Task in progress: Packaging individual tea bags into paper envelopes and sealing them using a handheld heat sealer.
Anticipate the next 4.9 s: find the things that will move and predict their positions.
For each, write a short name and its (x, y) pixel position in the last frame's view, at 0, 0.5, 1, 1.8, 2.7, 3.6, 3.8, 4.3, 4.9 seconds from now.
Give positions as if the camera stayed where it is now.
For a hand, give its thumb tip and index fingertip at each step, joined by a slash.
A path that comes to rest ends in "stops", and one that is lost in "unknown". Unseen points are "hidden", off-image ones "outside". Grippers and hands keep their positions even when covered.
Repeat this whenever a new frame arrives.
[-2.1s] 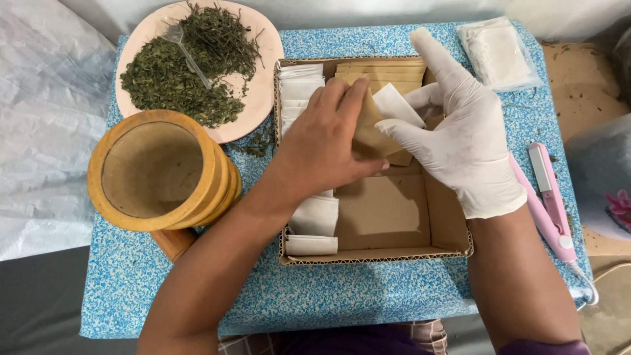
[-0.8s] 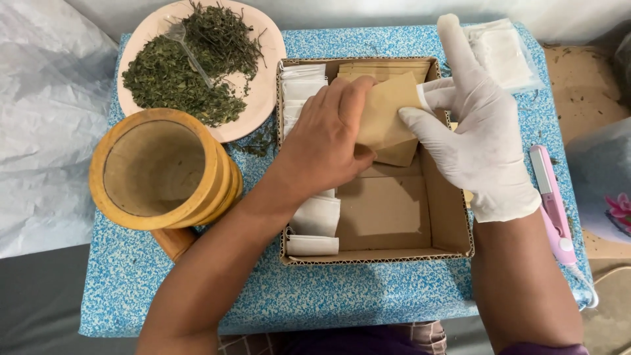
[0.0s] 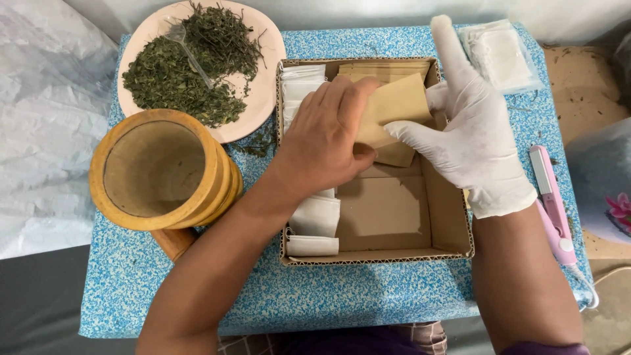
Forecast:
brown paper envelope: (391, 111) (392, 109) (388, 107) (383, 100) (385, 119) (379, 121) (380, 122) (376, 120) (357, 144)
left hand: (368, 151)/(375, 92) (364, 154)/(367, 89) (369, 151)/(362, 90) (393, 147)/(354, 79) (389, 167)/(371, 89) (385, 161)/(354, 101) (388, 160)/(354, 101) (400, 165)/(354, 61) (345, 87)/(325, 45)
right hand: (394, 127)/(446, 19) (402, 114)/(433, 30) (387, 126)/(438, 23) (425, 100)/outside (413, 101)/(453, 15) (379, 125)/(396, 57) (381, 133)/(392, 59) (389, 125)/(411, 44) (357, 153)/(363, 139)

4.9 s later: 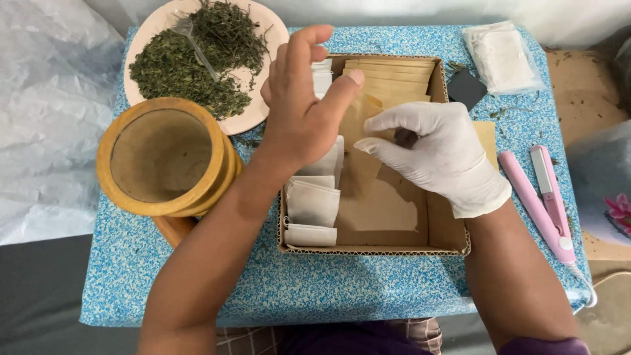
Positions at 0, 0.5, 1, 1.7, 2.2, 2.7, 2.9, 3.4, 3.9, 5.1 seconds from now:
brown paper envelope: (362, 136) (356, 141) (370, 130) (380, 125) (385, 122) (387, 125) (389, 126) (383, 124) (400, 124) (400, 124)
left hand: (352, 78)/(333, 38) (336, 67)/(324, 47) (355, 95)/(347, 60) (373, 129)/(369, 98) (363, 130)/(368, 111) (374, 137)/(367, 101) (376, 137)/(369, 99) (362, 115)/(360, 91) (380, 112)/(376, 77) (522, 187)/(542, 136)
right hand: (362, 145)/(368, 131) (373, 154)/(363, 152) (399, 119)/(375, 75) (417, 120)/(400, 101) (409, 113)/(418, 112) (404, 131)/(407, 104) (402, 135)/(403, 104) (399, 122)/(403, 87) (406, 123)/(414, 82) (541, 173)/(570, 137)

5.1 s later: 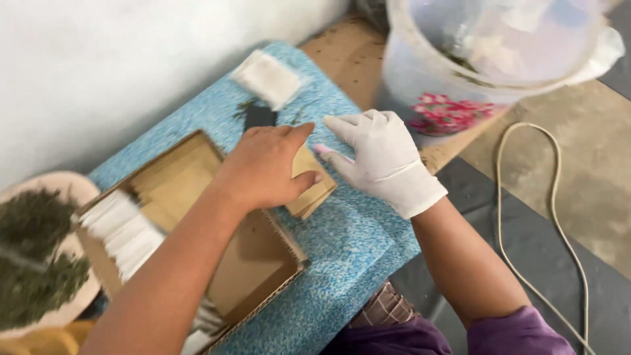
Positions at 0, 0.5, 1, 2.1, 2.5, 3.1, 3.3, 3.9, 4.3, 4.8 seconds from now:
brown paper envelope: (192, 192) (192, 192) (192, 192) (177, 208) (161, 224) (176, 219) (174, 221) (175, 221) (168, 226) (175, 227)
pink handheld heat sealer: (324, 151) (373, 154) (272, 139) (196, 162) (205, 176) (193, 183) (193, 187) (191, 189) (190, 192) (199, 190)
left hand: (318, 178)/(312, 127) (337, 170)/(340, 149) (216, 173)/(166, 119) (155, 212)/(138, 207) (133, 223)/(103, 230) (163, 224)/(123, 201) (151, 226)/(123, 206) (159, 223)/(135, 211) (162, 240)/(149, 207) (159, 232)/(156, 212)
right hand: (324, 158)/(321, 121) (365, 167)/(369, 136) (268, 164)/(233, 106) (194, 182)/(152, 151) (208, 192)/(166, 167) (187, 201)/(158, 181) (189, 204)/(158, 180) (185, 204)/(161, 183) (179, 208)/(158, 187) (188, 213)/(173, 183)

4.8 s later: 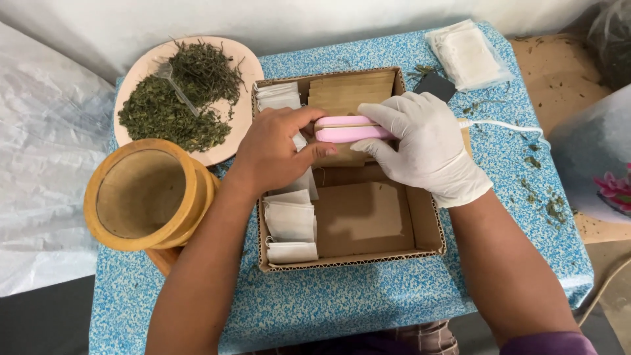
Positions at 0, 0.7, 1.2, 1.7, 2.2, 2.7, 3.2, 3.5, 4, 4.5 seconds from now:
left hand: (341, 146)/(333, 127) (330, 149)/(331, 125) (331, 149)/(330, 99) (326, 146)/(332, 99) (317, 143)/(329, 97) (323, 143)/(328, 99) (328, 139)/(327, 100) (333, 140)/(326, 113) (338, 142)/(332, 113) (338, 141)/(330, 121)
right hand: (355, 144)/(362, 108) (353, 140)/(364, 116) (359, 139)/(367, 105) (358, 142)/(362, 111) (358, 141)/(364, 110) (358, 140)/(364, 108) (354, 130)/(363, 102) (352, 128)/(364, 114) (351, 135)/(355, 105) (349, 142)/(358, 120)

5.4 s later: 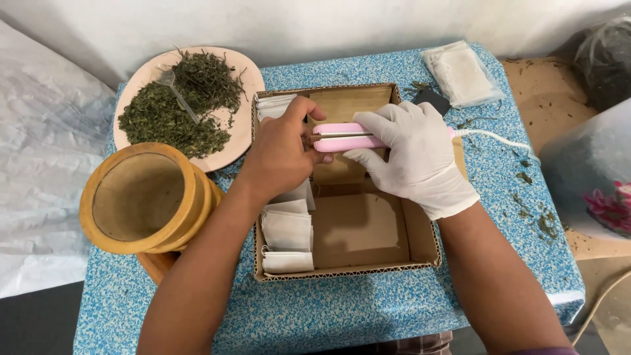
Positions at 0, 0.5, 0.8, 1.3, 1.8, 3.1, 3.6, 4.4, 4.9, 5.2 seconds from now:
brown paper envelope: (339, 156) (340, 157) (340, 159) (341, 169) stops
left hand: (336, 158)/(323, 120) (336, 158)/(322, 119) (335, 152)/(326, 122) (354, 161)/(337, 131) (344, 141)/(333, 144) (340, 141)/(335, 135) (340, 142)/(333, 138) (340, 140)/(334, 136) (340, 142)/(333, 136) (339, 141)/(332, 142)
right hand: (346, 154)/(354, 125) (348, 152)/(356, 127) (348, 145)/(369, 143) (350, 143)/(377, 150) (350, 146)/(357, 121) (347, 143)/(354, 99) (347, 143)/(352, 104) stops

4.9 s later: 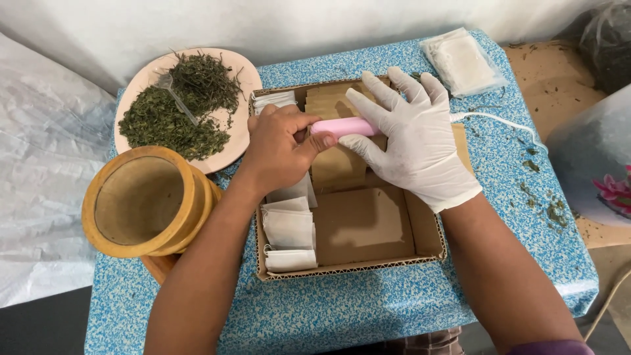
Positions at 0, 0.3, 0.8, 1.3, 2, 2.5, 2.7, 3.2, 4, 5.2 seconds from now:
right hand: (342, 139)/(348, 97) (340, 143)/(348, 100) (341, 145)/(350, 105) (343, 143)/(350, 105) (342, 142)/(351, 112) (341, 142)/(351, 111) (344, 140)/(356, 124) (342, 139)/(359, 127) (342, 144)/(353, 114) (340, 141)/(352, 121)

